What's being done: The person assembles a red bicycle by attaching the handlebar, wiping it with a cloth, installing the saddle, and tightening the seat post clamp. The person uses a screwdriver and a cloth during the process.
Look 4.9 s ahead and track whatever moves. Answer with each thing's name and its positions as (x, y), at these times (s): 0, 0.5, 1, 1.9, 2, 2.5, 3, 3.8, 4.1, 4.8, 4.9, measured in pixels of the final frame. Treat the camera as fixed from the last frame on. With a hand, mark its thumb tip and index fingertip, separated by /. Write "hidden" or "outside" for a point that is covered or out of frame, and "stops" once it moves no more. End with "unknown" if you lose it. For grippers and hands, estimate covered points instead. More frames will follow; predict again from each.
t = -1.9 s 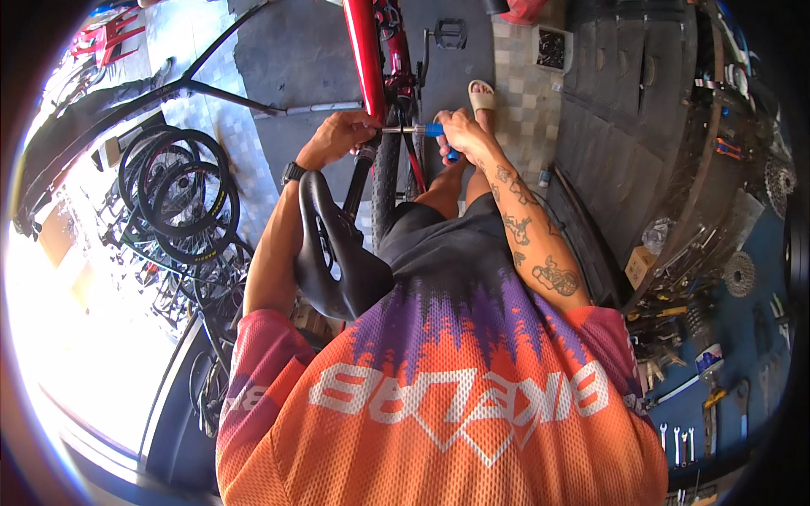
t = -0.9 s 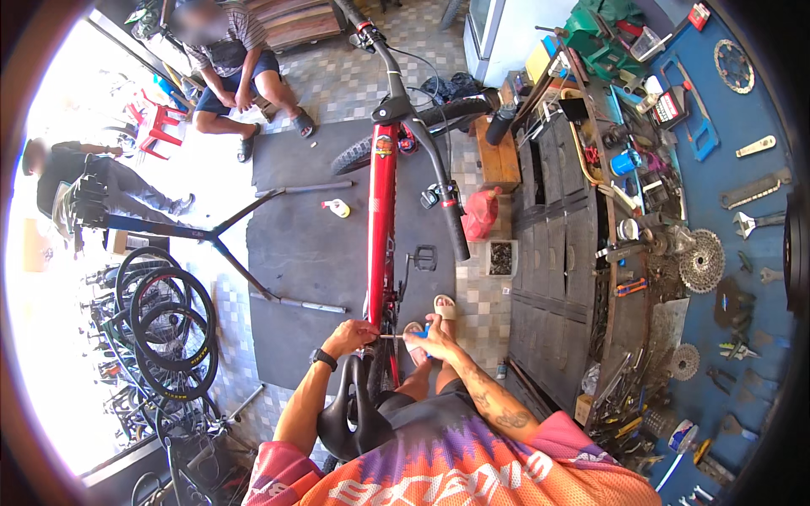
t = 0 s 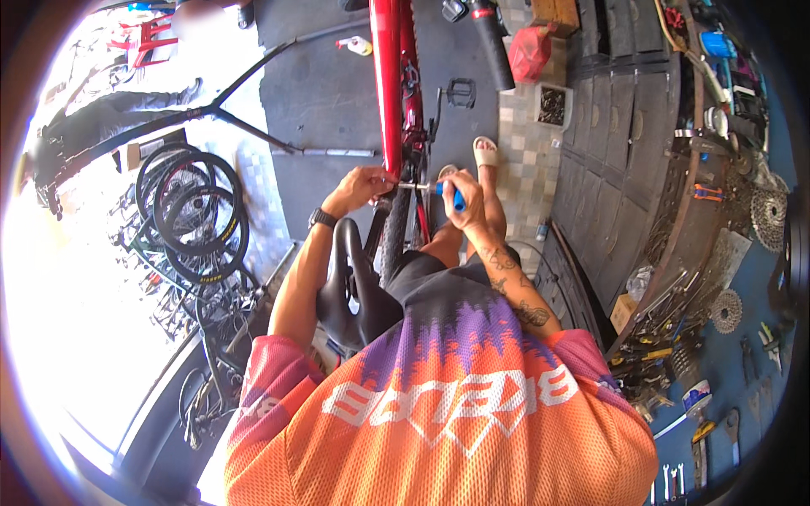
red mountain bicycle: (389, 76) (389, 76) (389, 76) (389, 76) (389, 76) (359, 87) (347, 83) (365, 56) (360, 50) (347, 44) (345, 43)
blue T-handle screwdriver: (438, 188) (441, 187) (484, 182) (652, 321) (656, 326) (655, 325) (655, 325) hidden hidden hidden hidden
left hand: (386, 183)/(393, 183) (392, 185)/(396, 182) (350, 184)/(354, 174) (302, 233)/(313, 225) (309, 246)/(324, 238) (290, 282)/(332, 290) (282, 281)/(324, 280) (285, 319)/(312, 289) (281, 313)/(299, 284) (258, 267)/(266, 254) (258, 266)/(266, 251)
right hand: (446, 183)/(444, 184) (447, 176)/(450, 188) (485, 179)/(484, 185) (647, 328)/(672, 322) (654, 330)/(677, 328) (525, 298)/(530, 286) (521, 157)/(530, 152) outside/(523, 19) outside unknown

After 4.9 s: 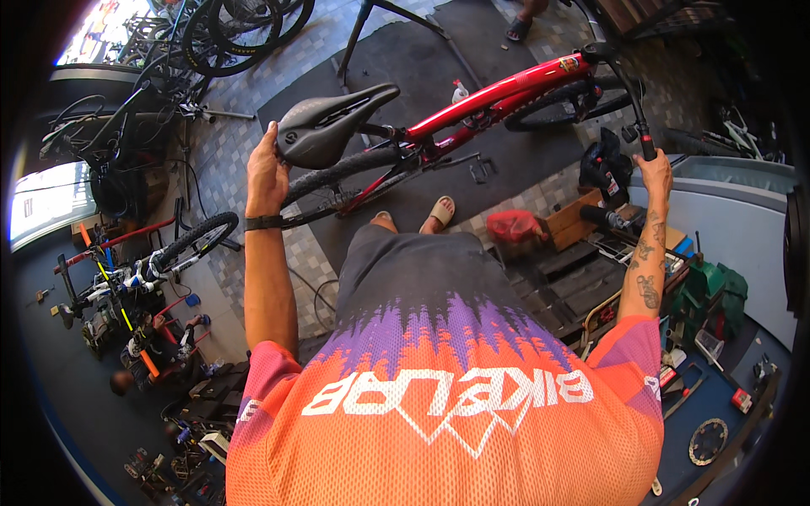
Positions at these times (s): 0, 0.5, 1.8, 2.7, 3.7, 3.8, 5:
red mountain bicycle: (471, 106) (484, 108) (477, 99) (466, 77) (466, 82) (465, 83) (486, 103)
left hand: (269, 125)/(282, 124) (313, 161)/(326, 149) (316, 151)/(323, 141) (348, 95)/(338, 98) (345, 112)/(334, 106) (345, 112)/(334, 107) (329, 166)/(322, 160)
right hand: (634, 152)/(651, 146) (638, 158)/(657, 148) (627, 143)/(642, 145) (616, 111)/(632, 112) (618, 120)/(634, 121) (619, 120)/(634, 121) (605, 74)/(613, 58)

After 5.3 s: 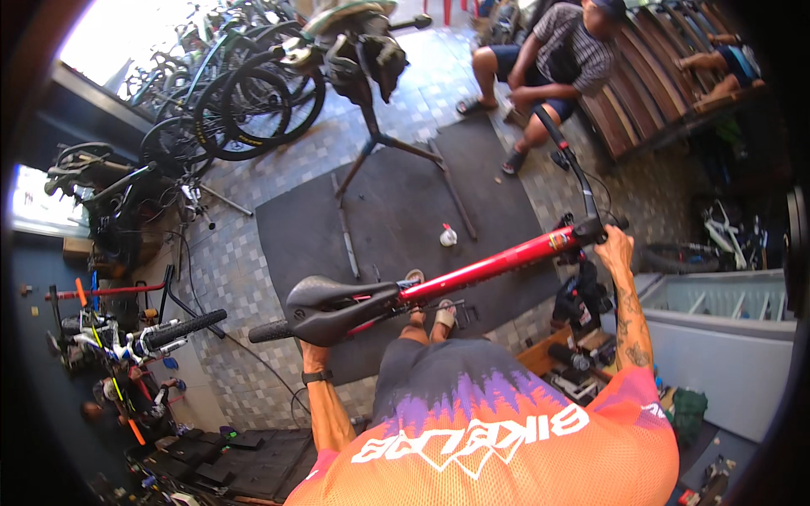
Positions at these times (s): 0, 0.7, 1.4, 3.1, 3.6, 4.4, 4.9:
red mountain bicycle: (478, 272) (462, 201) (469, 129) (501, 143) (486, 135) (462, 137) (445, 133)
left hand: (329, 320)/(322, 313) (203, 243)/(190, 227) (179, 100)/(170, 82) (247, 62)/(233, 45) (238, 62)/(232, 47) (219, 79)/(211, 60) (256, 176)/(260, 165)
right hand: (598, 244)/(604, 232) (645, 159)/(652, 145) (619, 107)/(624, 96) (623, 142)/(630, 133) (623, 143)/(629, 122) (624, 129)/(619, 113) (647, 189)/(658, 176)

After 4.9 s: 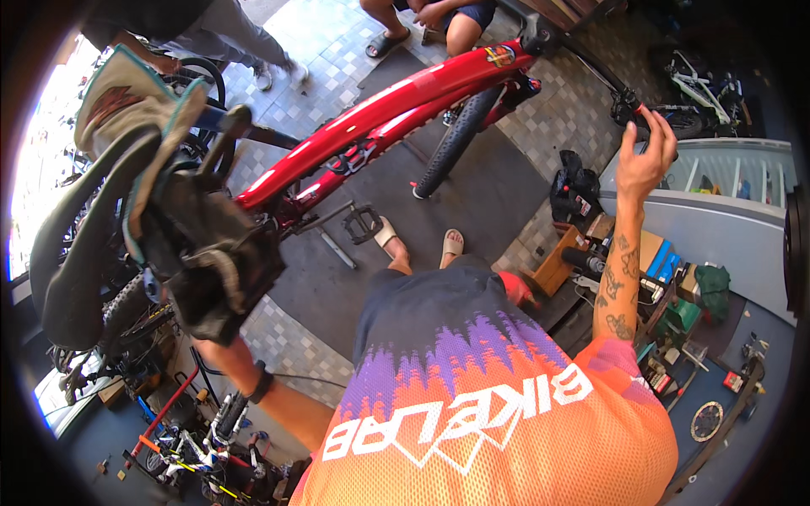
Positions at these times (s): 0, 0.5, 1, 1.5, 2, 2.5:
red mountain bicycle: (367, 124) (324, 118) (324, 118) (324, 118) (342, 170) (349, 175)
left hand: (214, 310)/(210, 293) (420, 252)/(421, 237) (389, 177)/(388, 173) (418, 192)/(417, 191) (436, 208)/(435, 205) (442, 213)/(441, 209)
right hand: (632, 121)/(644, 106) (602, 170)/(614, 163) (467, 172)/(473, 164) (448, 202)/(469, 178) (450, 215)/(483, 196) (453, 222)/(470, 196)

